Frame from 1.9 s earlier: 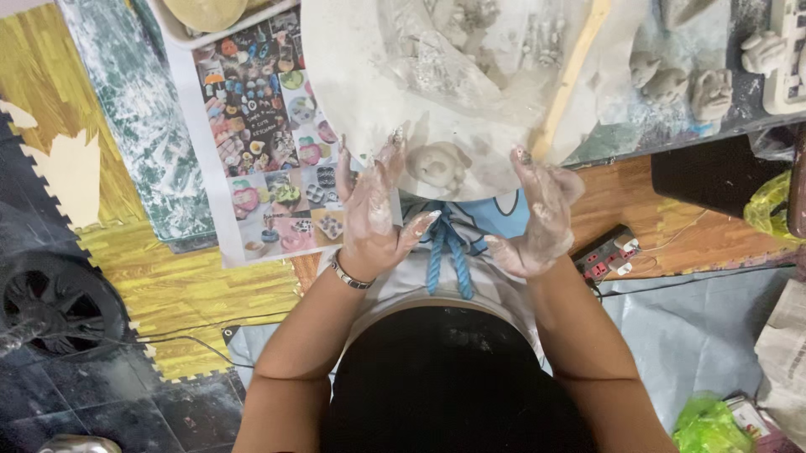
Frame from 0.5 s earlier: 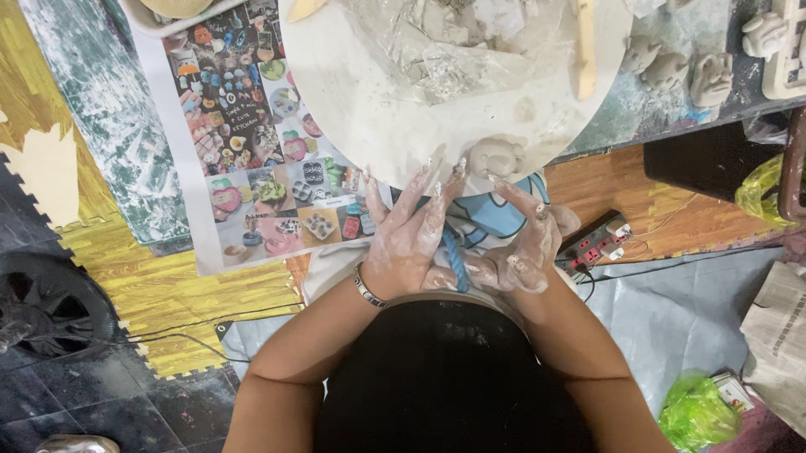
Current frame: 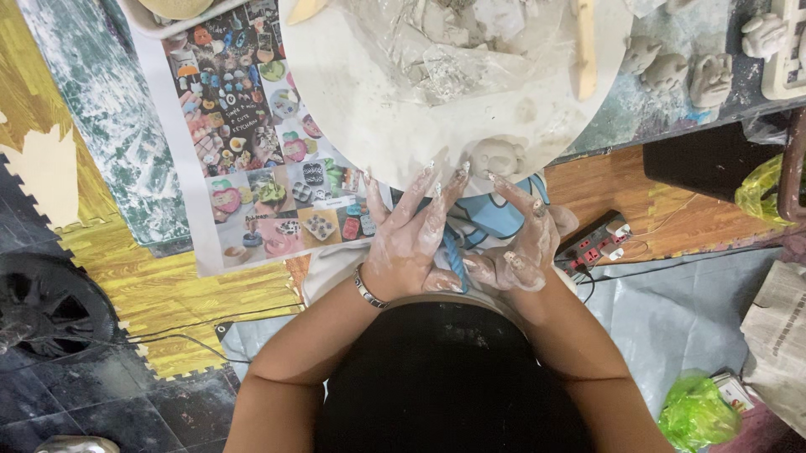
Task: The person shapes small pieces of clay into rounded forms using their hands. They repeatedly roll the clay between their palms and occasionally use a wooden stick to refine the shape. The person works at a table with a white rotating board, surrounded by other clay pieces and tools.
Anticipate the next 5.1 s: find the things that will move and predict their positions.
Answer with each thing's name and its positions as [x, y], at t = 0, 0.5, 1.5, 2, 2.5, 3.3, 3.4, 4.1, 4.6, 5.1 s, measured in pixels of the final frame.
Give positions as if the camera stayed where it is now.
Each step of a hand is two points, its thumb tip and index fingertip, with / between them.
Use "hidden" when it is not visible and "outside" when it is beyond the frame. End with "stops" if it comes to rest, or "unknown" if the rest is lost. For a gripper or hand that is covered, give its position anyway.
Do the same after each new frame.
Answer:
small rounded clay figure: [496, 157] [496, 157] [496, 157] [496, 157] [496, 157] [477, 160] [448, 165] [418, 159] [419, 161] [436, 159]
wooden modelling stick: [584, 44] [584, 44] [584, 44] [584, 44] [584, 44] [578, 51] [574, 64] [565, 68] [571, 50] [579, 43]
clear plastic bag of clay: [460, 35] [460, 35] [460, 35] [460, 35] [460, 35] [464, 37] [476, 36] [480, 42] [481, 37] [486, 34]
left hand: [461, 285]/[441, 190] [459, 285]/[442, 190] [460, 285]/[444, 195] [461, 284]/[442, 192] [461, 282]/[442, 190] [432, 268]/[405, 169] [415, 250]/[377, 152] [401, 244]/[381, 149] [414, 257]/[378, 162] [434, 270]/[399, 171]
right hand: [465, 257]/[519, 262] [466, 254]/[506, 244] [460, 246]/[495, 242] [454, 237]/[482, 235] [463, 250]/[498, 259] [523, 258]/[602, 244] [520, 221]/[584, 175] [451, 218]/[486, 167] [440, 221]/[474, 103] [480, 215]/[537, 122]

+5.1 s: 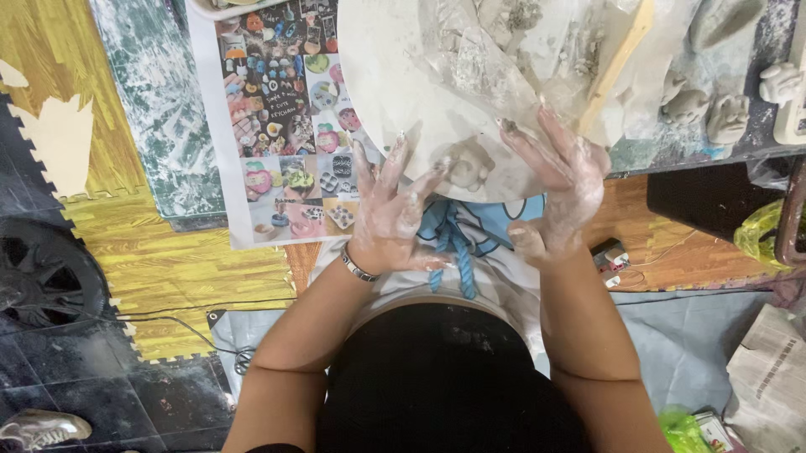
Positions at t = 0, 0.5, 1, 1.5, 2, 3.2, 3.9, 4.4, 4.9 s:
small rounded clay figure: [467, 165] [466, 167] [451, 166] [465, 171] [538, 163] [551, 157] [560, 154] [570, 144] [568, 145]
wooden modelling stick: [615, 69] [612, 74] [609, 76] [608, 77] [625, 60] [625, 55] [631, 49] [632, 28] [636, 30]
wooden modelling knife: hidden hidden hidden hidden [368, 27] [370, 41] [375, 32] [384, 18] [384, 17]
clear plastic bag of clay: [526, 53] [524, 56] [522, 56] [521, 59] [499, 53] [492, 54] [492, 45] [491, 31] [496, 33]
left hand: [456, 271]/[432, 173] [454, 273]/[424, 183] [446, 256]/[405, 157] [433, 275]/[398, 174] [485, 223]/[482, 168] [501, 230]/[490, 166] [502, 230]/[492, 167] [512, 236]/[500, 167] [504, 230]/[490, 166]
right hand: [503, 222]/[569, 138] [513, 236]/[577, 150] [457, 232]/[463, 147] [447, 217]/[481, 139] [545, 192]/[566, 148] [555, 172]/[568, 141] [627, 176]/[636, 134] [538, 172]/[598, 118] [530, 169]/[617, 119]

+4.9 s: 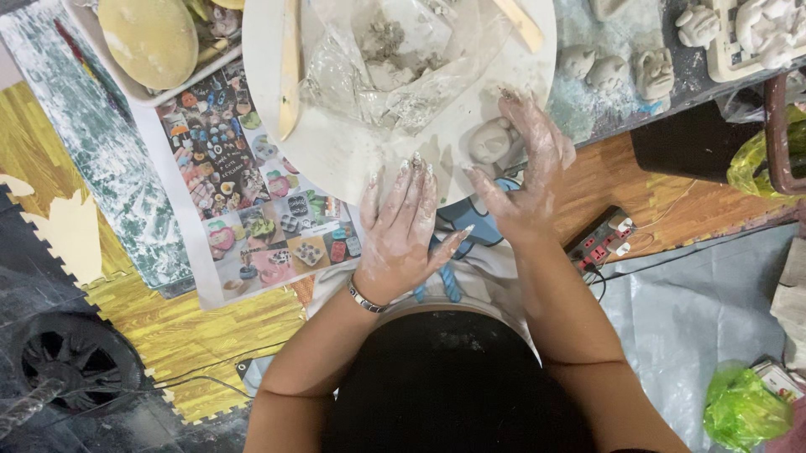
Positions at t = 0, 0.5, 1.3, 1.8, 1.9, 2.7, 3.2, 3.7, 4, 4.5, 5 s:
white round rotating board: [399, 68] [398, 69] [400, 71] [403, 69] [402, 68] [417, 68] [411, 67] [408, 67] [401, 71] [398, 72] [399, 79]
small rounded clay figure: [492, 140] [492, 143] [492, 143] [492, 143] [492, 143] [345, 152] [323, 134] [322, 136] [322, 148] [333, 160] [352, 176]
wooden modelling stick: [519, 21] [524, 26] [524, 26] [524, 26] [524, 26] [477, 139] [460, 149] [462, 147] [455, 146] [462, 136] [483, 108]
clear plastic bag of clay: [393, 55] [395, 56] [395, 56] [395, 56] [395, 56] [441, 63] [440, 66] [442, 65] [432, 66] [431, 61] [435, 69]
left hand: [462, 231]/[428, 175] [460, 228]/[425, 173] [458, 229]/[423, 175] [460, 229]/[426, 175] [459, 229]/[422, 173] [425, 249]/[393, 202] [422, 242]/[396, 194] [427, 245]/[398, 192] [423, 261]/[393, 208] [378, 236]/[313, 184] [333, 234]/[280, 163]
right hand: [469, 168]/[528, 106] [473, 170]/[536, 100] [469, 156]/[542, 98] [464, 158]/[532, 93] [449, 172]/[540, 105] [505, 185]/[579, 141] [513, 187]/[569, 150] [520, 190]/[554, 166] [477, 204]/[502, 180] [456, 213]/[481, 181] [419, 239]/[443, 173]

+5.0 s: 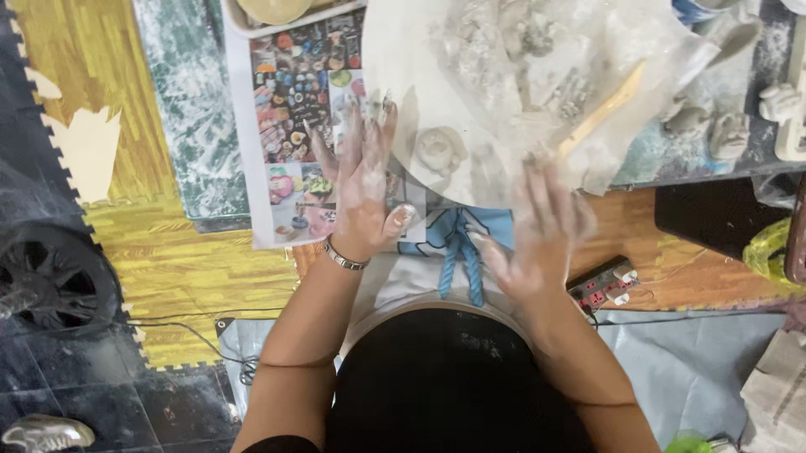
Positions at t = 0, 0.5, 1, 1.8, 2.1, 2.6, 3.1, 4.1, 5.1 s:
white round rotating board: [516, 65] [513, 64] [502, 64] [504, 64] [499, 64] [500, 62] [504, 63] [507, 64] [511, 64]
small rounded clay figure: [440, 150] [462, 167] [480, 175] [483, 172] [481, 175] [480, 175] [490, 172] [529, 171] outside
wooden modelling stick: [597, 115] [604, 105] [610, 93] [611, 95] [608, 96] [608, 100] [613, 93] [622, 81] [627, 38]
wooden modelling knife: hidden hidden hidden hidden hidden hidden hidden [393, 10] [454, 136]
clear plastic bag of clay: [554, 65] [544, 58] [531, 57] [531, 58] [525, 59] [526, 59] [525, 59] [519, 54] [532, 73]
left hand: [409, 203]/[373, 119] [440, 246]/[415, 139] [462, 256]/[441, 156] [470, 261]/[444, 156] [475, 258]/[444, 159] [473, 258]/[445, 161] [463, 264]/[440, 154] [495, 303]/[482, 196] [348, 180]/[325, 111]
right hand: [475, 230]/[518, 171] [458, 210]/[506, 150] [473, 206]/[515, 154] [474, 202]/[515, 154] [470, 206]/[514, 158] [470, 204]/[513, 159] [480, 202]/[522, 153] [537, 191]/[577, 148] [612, 220]/[646, 199]

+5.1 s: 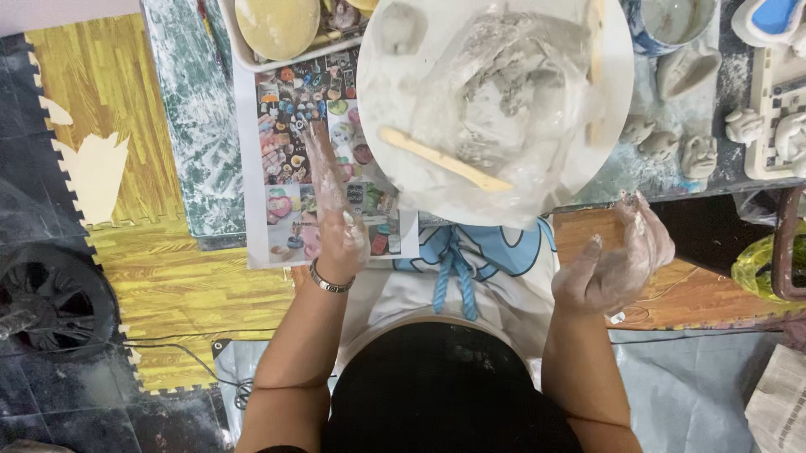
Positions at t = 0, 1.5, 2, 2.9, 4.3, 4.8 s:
small rounded clay figure: [401, 28] [456, 184] [443, 180] [504, 166] [510, 160] [514, 164]
wooden modelling stick: [596, 69] [591, 126] [588, 139] [661, 112] stops
clear plastic bag of clay: [514, 101] [514, 78] [522, 76] [529, 78] stops
left hand: [345, 203]/[323, 139] [409, 221]/[385, 143] [402, 213]/[383, 131] [442, 228]/[449, 155] [418, 202]/[443, 143] [418, 207]/[440, 150]
right hand: [596, 236]/[626, 215] [471, 286]/[491, 273] [452, 242]/[480, 194] [477, 181]/[594, 149] [481, 160]/[554, 140] [494, 193]/[583, 158]

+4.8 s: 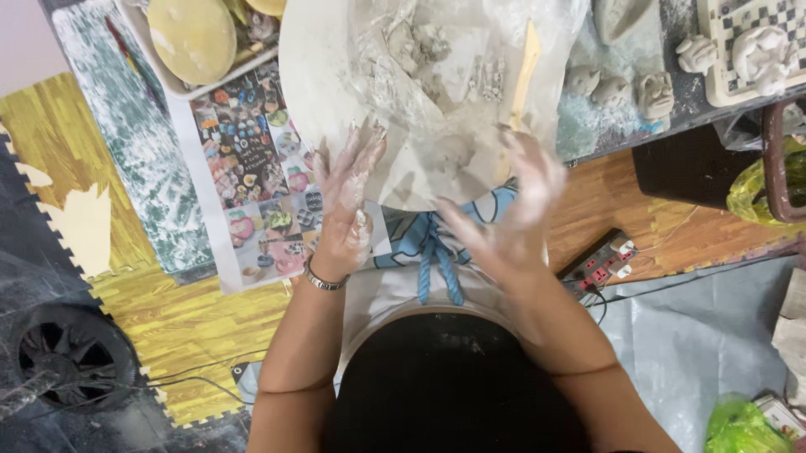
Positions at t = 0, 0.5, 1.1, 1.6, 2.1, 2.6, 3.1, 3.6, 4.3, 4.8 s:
small rounded clay figure: [451, 152] [451, 152] [451, 152] [441, 163] [447, 176] [447, 203] [447, 206] [450, 206] [465, 161] [456, 163]
wooden modelling stick: [520, 91] [520, 91] [520, 91] [520, 91] [520, 91] [520, 91] [520, 91] [520, 91] [517, 85] [524, 69]
left hand: [364, 213]/[376, 154] [387, 193]/[386, 141] [442, 178]/[411, 132] [385, 185]/[366, 134] [383, 193]/[365, 143] [439, 215]/[428, 183] [425, 207]/[431, 186] [436, 205]/[434, 188] [398, 193]/[392, 158] [437, 216]/[427, 174]
right hand: [439, 186]/[508, 138] [496, 163]/[510, 136] [480, 159]/[476, 131] [451, 192]/[446, 145] [451, 198]/[455, 158] [441, 233]/[458, 175] [439, 239]/[456, 175] [440, 242]/[455, 177] [458, 188]/[475, 137] [458, 188]/[466, 140]

